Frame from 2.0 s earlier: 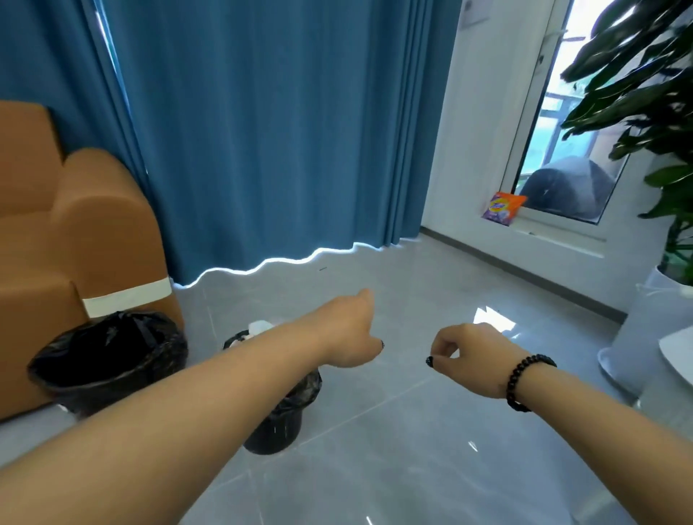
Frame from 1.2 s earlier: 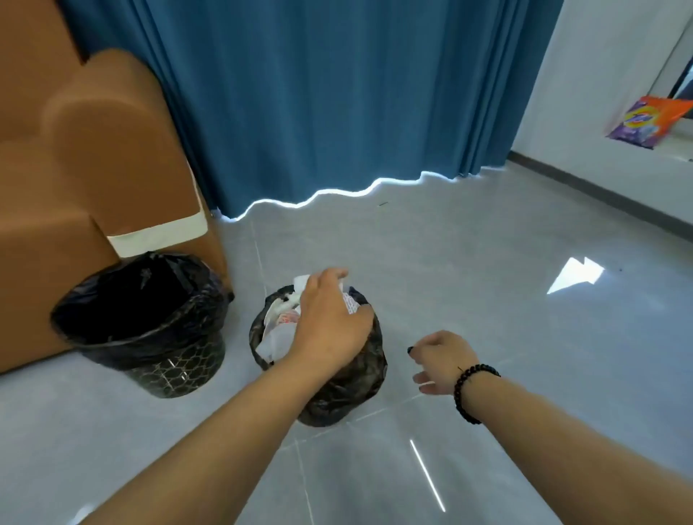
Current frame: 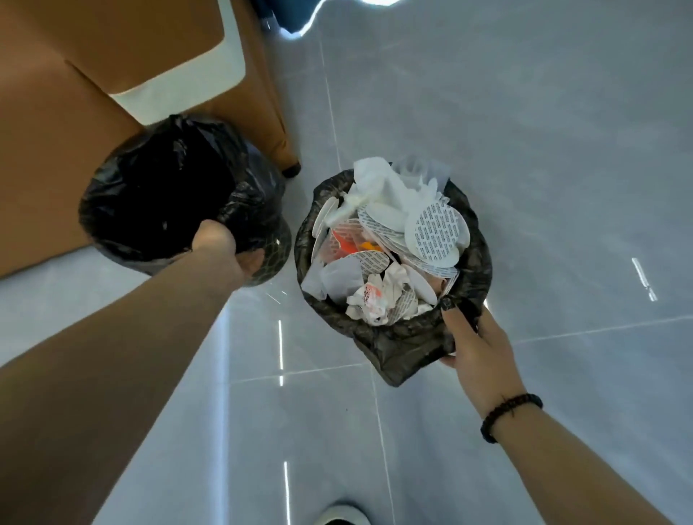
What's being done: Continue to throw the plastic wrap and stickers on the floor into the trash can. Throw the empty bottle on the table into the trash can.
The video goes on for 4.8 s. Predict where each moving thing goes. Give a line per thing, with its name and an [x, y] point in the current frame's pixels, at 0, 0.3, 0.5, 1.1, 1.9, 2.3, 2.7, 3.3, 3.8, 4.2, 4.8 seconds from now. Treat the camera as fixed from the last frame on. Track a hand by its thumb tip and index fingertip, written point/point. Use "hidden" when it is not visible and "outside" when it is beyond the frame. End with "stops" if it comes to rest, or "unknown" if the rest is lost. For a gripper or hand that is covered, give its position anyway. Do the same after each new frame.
large trash can with black liner: [184, 199] [187, 202] [127, 202] hidden hidden hidden hidden hidden hidden hidden hidden
small trash can full of wrappers and stickers: [392, 265] [394, 264] [402, 255] stops
left hand: [221, 223]/[238, 228] [193, 257]/[201, 286] [132, 319]/[127, 299] unknown
right hand: [443, 306]/[430, 308] [437, 305]/[432, 303] [455, 309]/[473, 296] unknown

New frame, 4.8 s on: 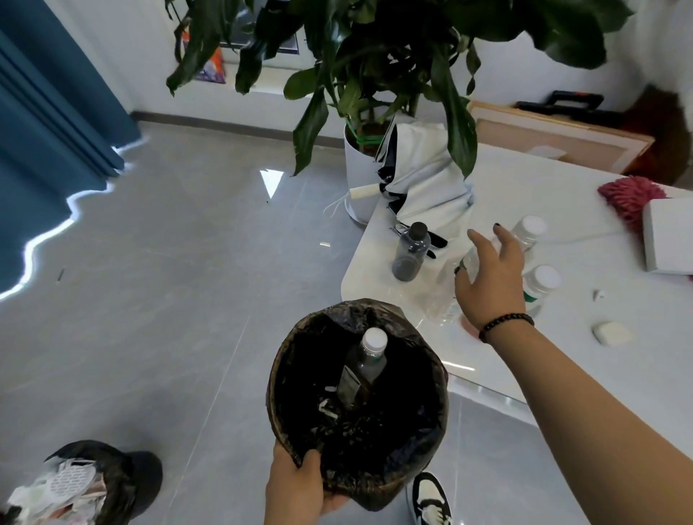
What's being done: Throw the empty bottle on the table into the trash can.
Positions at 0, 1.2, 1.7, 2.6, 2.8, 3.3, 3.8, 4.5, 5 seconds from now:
large trash can with black liner: [357, 403] [359, 419] [372, 416] [379, 404] [380, 404] [374, 401] [330, 414] [340, 405] [328, 406]
clear bottle with white cap: [362, 368] [389, 355] [372, 392] [381, 378] [385, 377] [384, 375] [351, 375] [353, 375] [340, 377]
clear bottle with white cap: [453, 289] [330, 386] [340, 386] [342, 386] [350, 381] [348, 379] [310, 385] [314, 373] [303, 382]
white-capped bottle with reddish tea residue: [533, 290] [533, 290] [533, 290] [455, 337] [452, 343] [468, 327] [360, 422] [366, 421] [353, 418]
left hand: [307, 449]/[305, 417] [300, 457]/[288, 420] [318, 454]/[313, 423] [335, 446]/[328, 427] [341, 444]/[331, 422] [333, 444]/[327, 428] [284, 466]/[281, 440] [293, 445]/[279, 420] [284, 455]/[278, 431]
right hand: [462, 270]/[471, 235] [332, 379]/[327, 346] [387, 339]/[384, 307] [485, 324]/[470, 296] [456, 368]/[433, 328] [464, 337]/[477, 298] [350, 431]/[357, 402] [394, 290]/[405, 262] [409, 261]/[407, 231]

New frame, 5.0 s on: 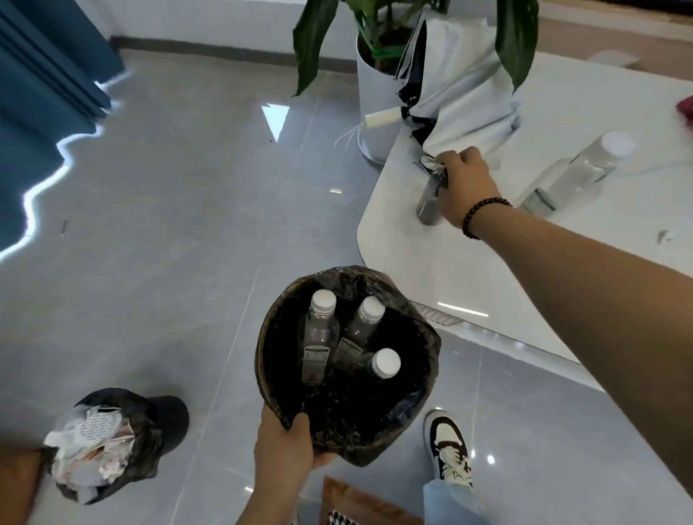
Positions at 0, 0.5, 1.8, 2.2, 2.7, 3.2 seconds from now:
large trash can with black liner: [346, 364] [359, 372] [367, 370] [365, 372] [322, 393] [229, 412]
clear bottle with white cap: [358, 331] [362, 355] [383, 340] [378, 338] [356, 328] [238, 367]
clear bottle with white cap: [318, 337] [331, 338] [344, 335] [337, 339] [306, 333] [195, 389]
white-capped bottle with reddish tea residue: [374, 373] [387, 382] [396, 380] [395, 380] [367, 390] [276, 383]
small dark bottle with black cap: [432, 199] [427, 313] [353, 378] [352, 376] hidden hidden
clear bottle with white cap and green label: [570, 180] [570, 180] [570, 180] [487, 230] [309, 372] [210, 451]
left hand: [301, 416]/[293, 390] [309, 422]/[299, 390] [321, 417]/[309, 387] [327, 415]/[303, 399] [286, 447]/[267, 420] [207, 492]/[194, 483]
right hand: [442, 199]/[440, 161] [462, 326]/[485, 295] [570, 177]/[587, 134] [558, 230]/[614, 177] [343, 348]/[359, 324] [244, 440]/[247, 402]

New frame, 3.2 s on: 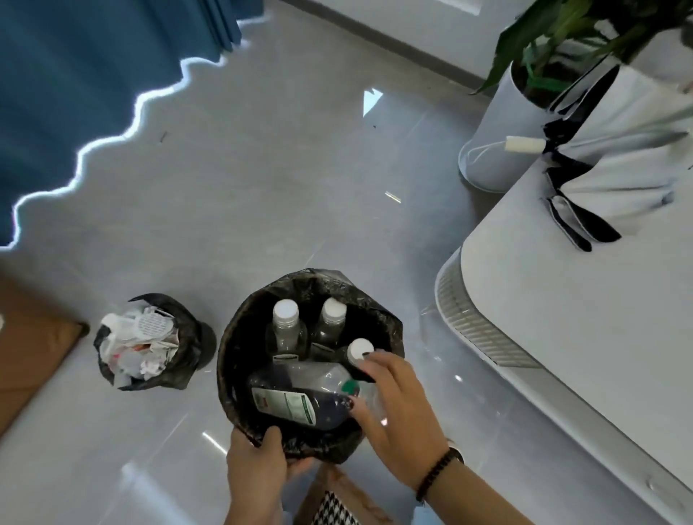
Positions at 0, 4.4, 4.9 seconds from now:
large trash can with black liner: [310, 365] [367, 15] [385, 1]
small trash can full of wrappers and stickers: [152, 343] outside outside
clear bottle with white cap: [328, 327] [383, 8] outside
clear bottle with white cap: [286, 331] outside outside
white-capped bottle with reddish tea residue: [356, 355] [371, 23] [384, 9]
clear bottle with white cap and green label: [312, 394] [354, 27] [371, 13]
left hand: [277, 429]/[263, 416] outside outside
right hand: [351, 397]/[354, 363] [339, 34]/[342, 43] [365, 22]/[370, 15]

